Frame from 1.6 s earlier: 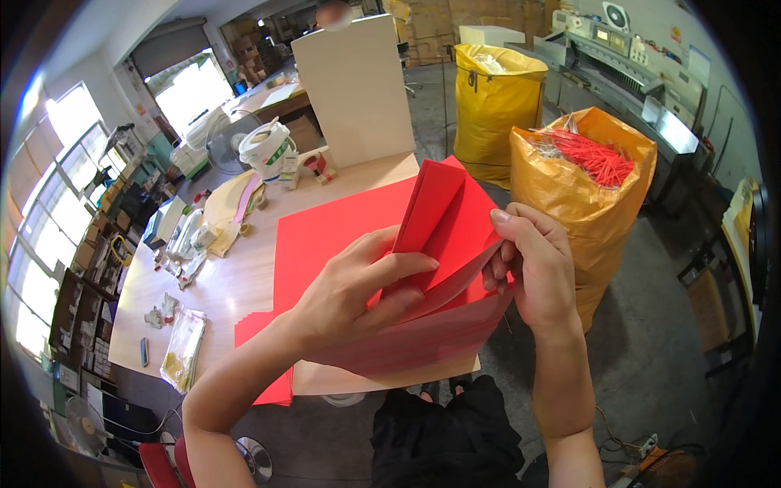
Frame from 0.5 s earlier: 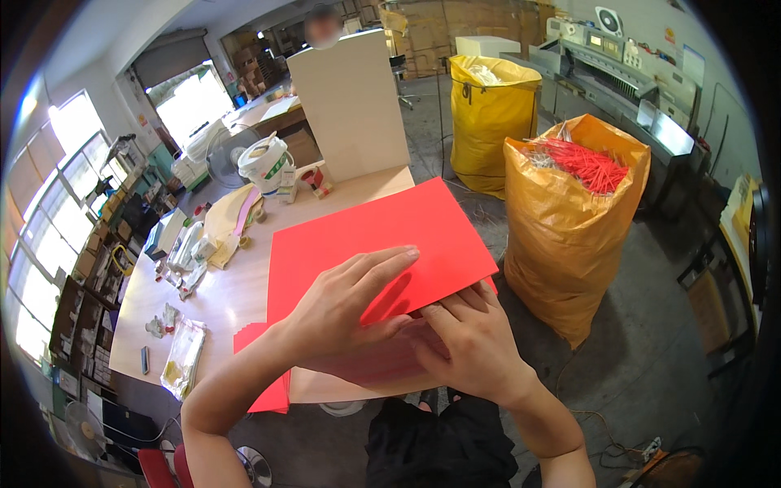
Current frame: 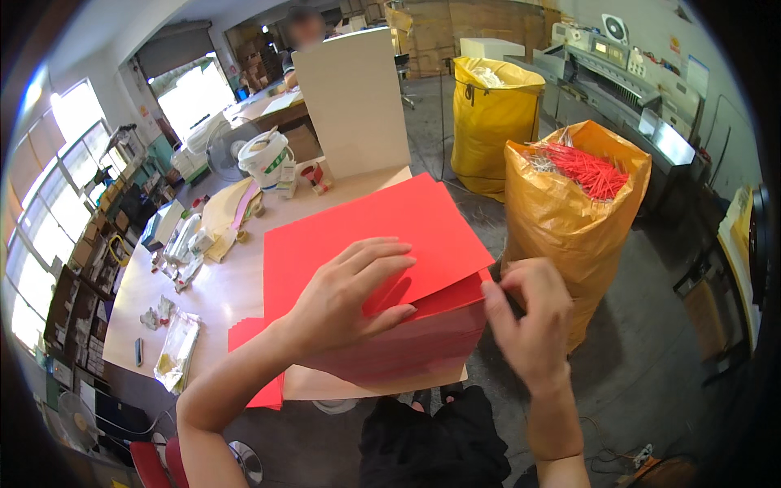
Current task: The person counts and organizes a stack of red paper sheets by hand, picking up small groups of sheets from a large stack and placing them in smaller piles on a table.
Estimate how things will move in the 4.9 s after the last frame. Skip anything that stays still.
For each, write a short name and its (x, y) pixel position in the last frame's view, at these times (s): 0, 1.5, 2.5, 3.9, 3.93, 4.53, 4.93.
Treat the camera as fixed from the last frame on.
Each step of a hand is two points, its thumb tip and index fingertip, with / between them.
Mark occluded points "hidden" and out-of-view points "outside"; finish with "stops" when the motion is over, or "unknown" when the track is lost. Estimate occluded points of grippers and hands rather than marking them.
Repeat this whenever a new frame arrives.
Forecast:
left hand: (407, 305)/(414, 258) (402, 323)/(415, 278) (404, 322)/(415, 276) (395, 288)/(425, 244) (392, 286)/(429, 252) (411, 321)/(423, 273) (408, 322)/(422, 277)
right hand: (479, 293)/(499, 290) (475, 232)/(484, 274) (478, 230)/(481, 272) (466, 270)/(497, 283) (459, 264)/(490, 278) (477, 227)/(485, 269) (475, 234)/(485, 272)

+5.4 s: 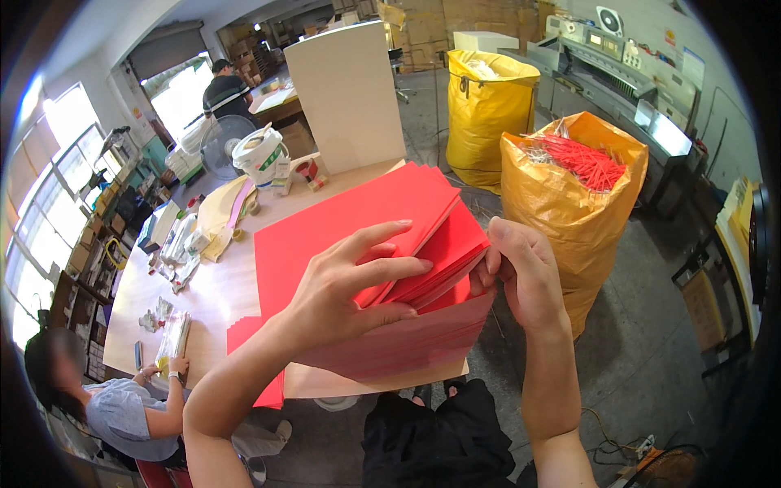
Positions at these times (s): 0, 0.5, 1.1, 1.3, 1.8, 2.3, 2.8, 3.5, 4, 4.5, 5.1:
bunch of red paper sheets: (354, 223) (352, 226) (359, 232) (361, 234) (346, 234) (338, 229) (352, 223) (351, 226) (347, 226) (350, 226) (391, 235)
left hand: (406, 310)/(423, 268) (403, 306)/(425, 271) (409, 317)/(440, 279) (414, 313)/(443, 252) (412, 295)/(421, 235) (399, 281)/(432, 261) (415, 317)/(431, 262) (413, 308)/(437, 260) (403, 291)/(433, 267) (412, 311)/(430, 266) (410, 317)/(451, 265)
right hand: (496, 218)/(494, 271) (477, 228)/(485, 263) (440, 320)/(435, 296) (440, 326)/(428, 296) (489, 279)/(516, 289) (473, 231)/(489, 269) (479, 226)/(489, 268) (509, 210)/(492, 270) (475, 228)/(483, 267) (481, 232)/(489, 268) (427, 332)/(417, 299)

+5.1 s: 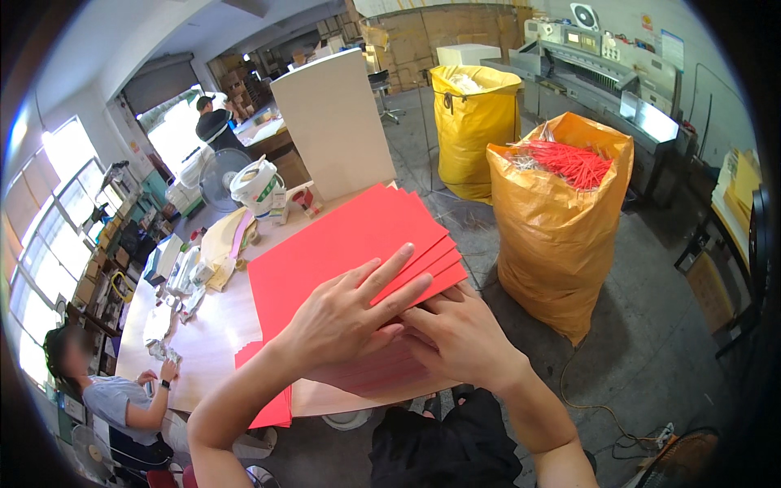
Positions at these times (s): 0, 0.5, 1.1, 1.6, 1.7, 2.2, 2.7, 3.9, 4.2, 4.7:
bunch of red paper sheets: (348, 253) (349, 258) (312, 317) (169, 353) (186, 362) (248, 382) (245, 355) stops
left hand: (396, 328)/(426, 277) (268, 347)/(258, 332) (294, 384)/(314, 360) (227, 409)/(231, 394) (232, 409)/(234, 397) (272, 415)/(276, 410) (266, 387)/(257, 369) (233, 332)/(238, 302) (368, 290)/(377, 279) (362, 294)/(370, 283)
right hand: (411, 340)/(399, 311) (399, 340)/(400, 312) (420, 337)/(421, 320) (417, 327)/(412, 288) (420, 326)/(415, 286) (420, 327)/(420, 284) (468, 196)/(459, 189) (483, 214)/(467, 224) (479, 273)/(492, 289) (412, 261)/(457, 274)

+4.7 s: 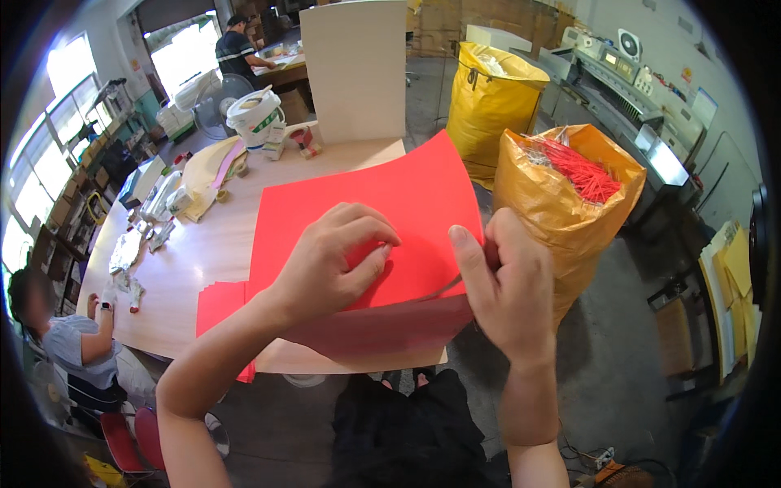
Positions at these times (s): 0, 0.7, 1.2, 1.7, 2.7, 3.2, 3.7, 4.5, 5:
bunch of red paper sheets: (366, 226) (369, 211) (354, 211) (357, 210) (367, 212) (370, 213) (358, 207) stops
left hand: (375, 253)/(387, 243) (397, 308)/(402, 240) (385, 270)/(414, 234) (395, 304)/(406, 251) (400, 289)/(410, 254) (409, 289)/(410, 258) (393, 263)/(418, 243) (401, 300)/(419, 251) (392, 266)/(424, 238)
right hand: (455, 229)/(495, 254) (492, 208)/(499, 251) (479, 203)/(486, 245) (506, 210)/(505, 252) (474, 286)/(481, 271) (492, 273)/(509, 289) (467, 226)/(492, 256) (493, 203)/(490, 253) (473, 209)/(481, 250)

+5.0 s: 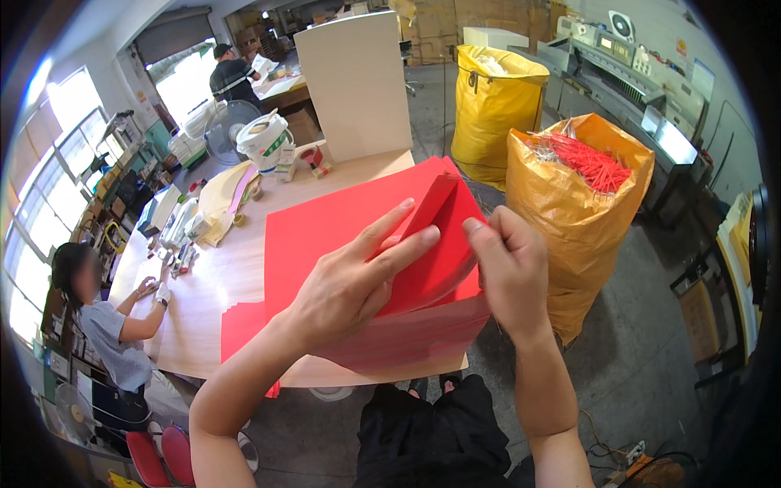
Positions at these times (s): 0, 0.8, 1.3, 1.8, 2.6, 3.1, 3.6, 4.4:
left hand: (401, 276)/(428, 247) (415, 302)/(425, 256) (415, 290)/(435, 229) (404, 279)/(437, 240) (415, 299)/(438, 256) (418, 297)/(440, 253) (418, 302)/(437, 251) (418, 306)/(445, 258)
right hand: (473, 215)/(485, 255) (472, 274)/(482, 275) (436, 316)/(432, 286) (475, 249)/(506, 270) (496, 216)/(498, 258) (485, 212)/(487, 252) (467, 276)/(485, 283) (440, 314)/(439, 284)

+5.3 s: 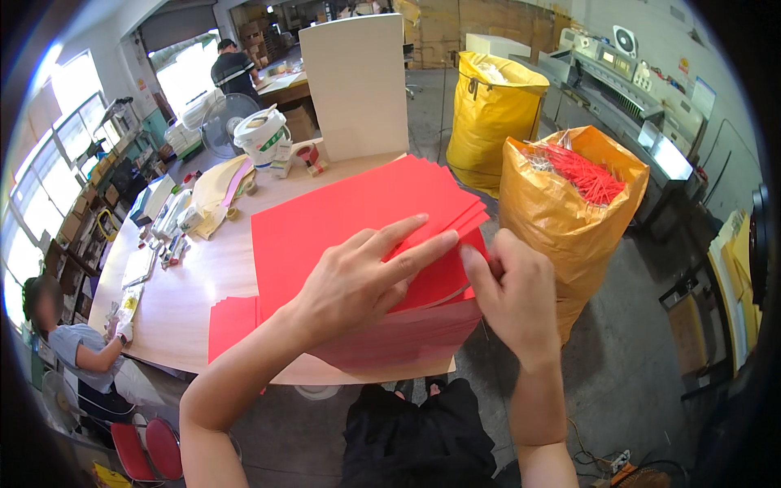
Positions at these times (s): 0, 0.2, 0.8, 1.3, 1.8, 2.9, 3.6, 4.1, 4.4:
left hand: (406, 277)/(442, 240) (403, 278)/(433, 258) (414, 308)/(432, 260) (401, 280)/(440, 261) (412, 308)/(437, 260) (418, 291)/(434, 227) (421, 288)/(428, 234) (421, 282)/(444, 228) (406, 272)/(443, 257)
right hand: (470, 249)/(496, 271) (477, 230)/(488, 267) (483, 228)/(484, 265) (476, 233)/(484, 266) (485, 233)/(491, 267) (444, 321)/(435, 285) (450, 319)/(439, 284) (491, 274)/(517, 291) (477, 235)/(487, 263)

